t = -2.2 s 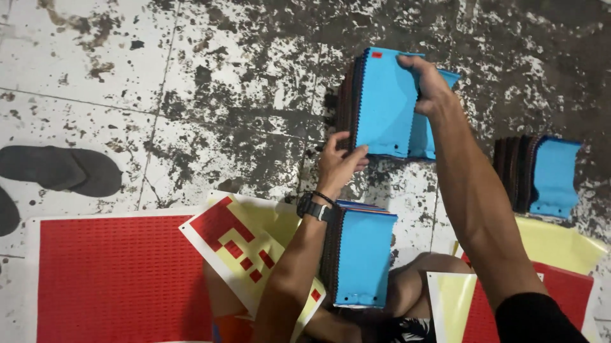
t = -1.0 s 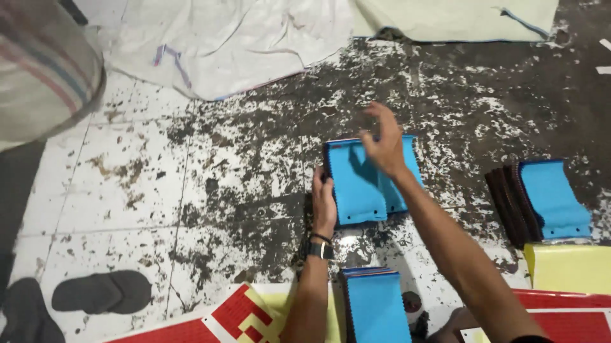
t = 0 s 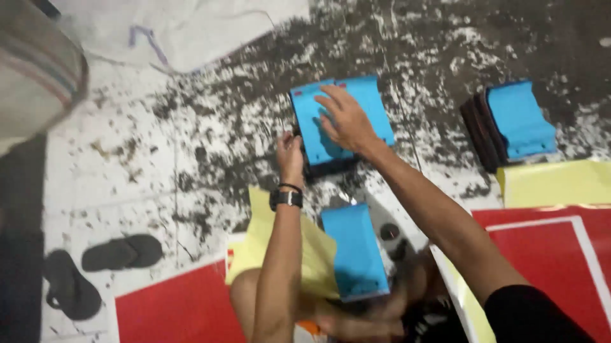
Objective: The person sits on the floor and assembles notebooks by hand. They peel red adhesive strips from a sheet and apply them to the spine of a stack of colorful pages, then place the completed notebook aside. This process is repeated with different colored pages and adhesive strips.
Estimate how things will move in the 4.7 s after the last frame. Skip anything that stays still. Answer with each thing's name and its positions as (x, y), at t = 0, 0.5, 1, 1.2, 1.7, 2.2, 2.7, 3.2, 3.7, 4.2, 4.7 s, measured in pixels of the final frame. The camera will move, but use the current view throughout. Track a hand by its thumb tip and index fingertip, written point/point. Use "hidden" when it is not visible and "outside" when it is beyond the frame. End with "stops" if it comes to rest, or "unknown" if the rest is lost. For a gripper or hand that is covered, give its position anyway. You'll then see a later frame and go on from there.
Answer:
light blue and navy fabric swatch stack: (354, 252) (346, 241) stops
mostly used yellow sticker sheet: (272, 250) (272, 250) (273, 241) (268, 237) (242, 233) (143, 305) (225, 307) (247, 314) (298, 281) stops
red sticker sheet with bare yellow section: (530, 272) (530, 272) (530, 272) (530, 272) (530, 272) (530, 272) (530, 272) (530, 272) (530, 272) (478, 274) (467, 255)
left hand: (299, 135)/(287, 131) (327, 251)/(310, 234) (329, 278)/(296, 242) (321, 277)/(298, 246) (241, 282)/(237, 277) outside outside outside (398, 337)/(397, 318) (443, 262)/(436, 234) (488, 315)/(496, 290)
right hand: (323, 117)/(313, 98) (361, 244)/(367, 220) (374, 250)/(371, 228) (375, 252)/(372, 230) (389, 249)/(382, 230) (388, 250)/(378, 231) (384, 241)/(374, 227) (386, 246)/(373, 231) (489, 279)/(482, 263) (508, 295)/(500, 274) (488, 303)/(496, 277)

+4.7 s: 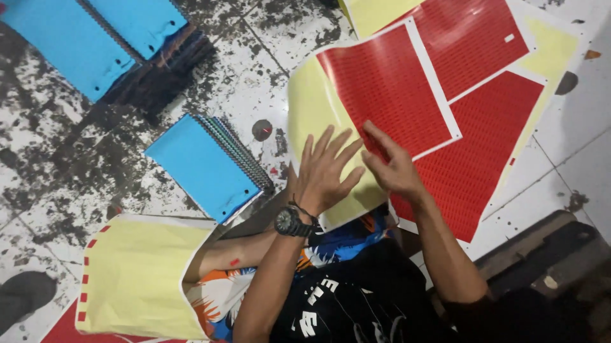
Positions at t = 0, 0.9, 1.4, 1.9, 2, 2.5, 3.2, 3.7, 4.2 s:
red sticker sheet with bare yellow section: (368, 114) (355, 111) (356, 110) (360, 109) (360, 108) (361, 109) (362, 111) (364, 111) (371, 107)
left hand: (363, 167)/(363, 140) (367, 193)/(380, 179) (364, 195)/(377, 181) (377, 182)/(374, 178) (375, 184)/(374, 178) (373, 192)/(371, 160) (364, 181)/(360, 149) (369, 188)/(355, 146) (368, 181)/(338, 145)
right hand: (364, 156)/(364, 126) (374, 193)/(384, 186) (372, 191)/(380, 187) (380, 188)/(391, 177) (372, 189)/(381, 183) (380, 190)/(388, 184) (367, 183)/(376, 181) (374, 179)/(378, 177) (368, 185)/(368, 182)

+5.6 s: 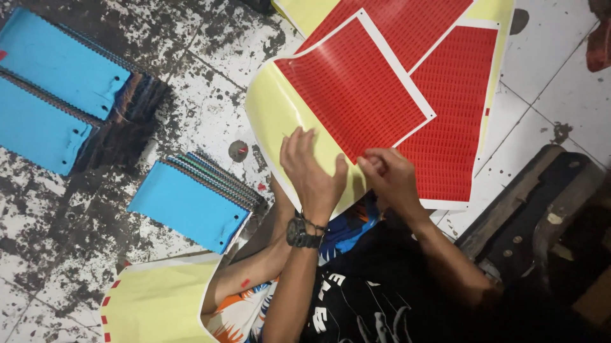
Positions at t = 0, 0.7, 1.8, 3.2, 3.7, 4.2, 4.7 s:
light blue and navy fabric swatch stack: (191, 204) (191, 204) (191, 204) (207, 204) (206, 202) (202, 209) (211, 200)
left hand: (343, 156)/(312, 131) (291, 145)/(267, 131) (138, 272)/(165, 254) (153, 226)/(138, 214) (144, 235)/(116, 222) (139, 231)/(122, 223) (156, 212)/(150, 208)
right hand: (358, 161)/(366, 151) (335, 183)/(337, 177) (181, 249)/(176, 252) (158, 190)/(148, 188) (179, 212)/(166, 209) (148, 201)/(153, 199) (158, 196)/(160, 191)

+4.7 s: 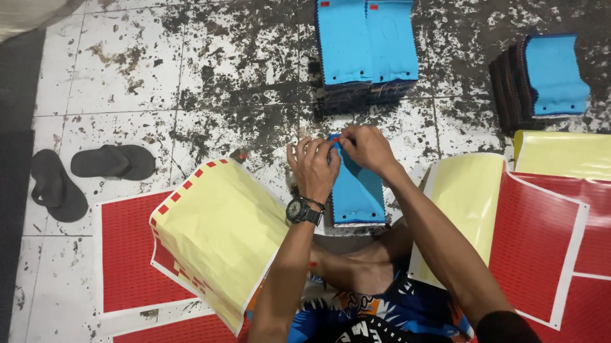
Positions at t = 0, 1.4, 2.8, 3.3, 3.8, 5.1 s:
left hand: (332, 149)/(332, 144) (320, 143)/(326, 127) (318, 152)/(316, 128) (326, 147)/(323, 124) (334, 152)/(332, 145) (323, 128)/(329, 123)
right hand: (342, 143)/(343, 142) (341, 154)/(340, 150) (348, 136)/(352, 143) (345, 145)/(343, 143) (344, 144)/(342, 145) (343, 169)/(339, 163)

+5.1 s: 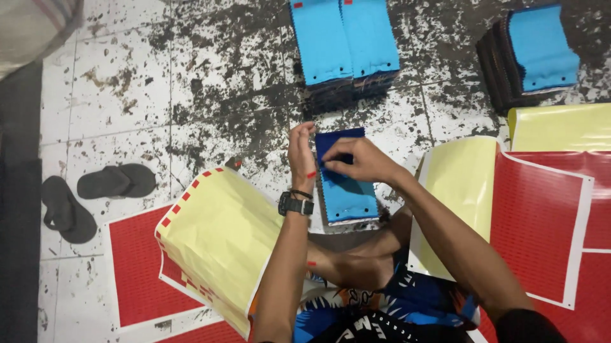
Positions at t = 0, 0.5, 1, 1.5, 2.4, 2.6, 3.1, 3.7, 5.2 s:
left hand: (305, 128)/(313, 122) (310, 124)/(312, 120) (319, 152)/(319, 149) (319, 152)/(320, 140) (307, 127)/(316, 125) (312, 123)/(317, 121) (305, 143)/(302, 138) (317, 157)/(316, 149) (322, 154)/(330, 145)
right hand: (328, 166)/(324, 161) (332, 157)/(329, 158) (324, 142)/(327, 143) (337, 135)/(340, 122) (333, 168)/(329, 162) (330, 170)/(328, 169) (337, 155)/(332, 156) (329, 148)/(327, 148) (368, 190)/(343, 170)

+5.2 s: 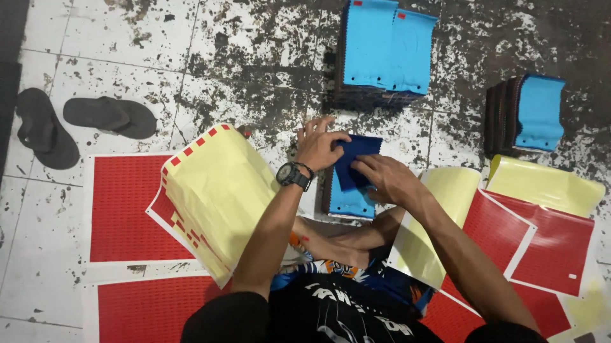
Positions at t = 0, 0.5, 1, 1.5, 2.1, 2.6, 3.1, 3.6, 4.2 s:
left hand: (340, 147)/(349, 141) (341, 147)/(349, 141) (339, 148)/(348, 141) (337, 150)/(346, 140) (446, 240)/(460, 241) (436, 265)/(453, 256) (423, 266)/(437, 259) (437, 263)/(444, 257) (441, 262)/(450, 244)
right hand: (372, 191)/(356, 167) (363, 173)/(352, 149) (349, 217)/(346, 199) (337, 234)/(339, 205) (456, 261)/(460, 252) (433, 262)/(444, 263) (440, 269)/(444, 273) (431, 262)/(440, 263) (435, 265)/(443, 262)

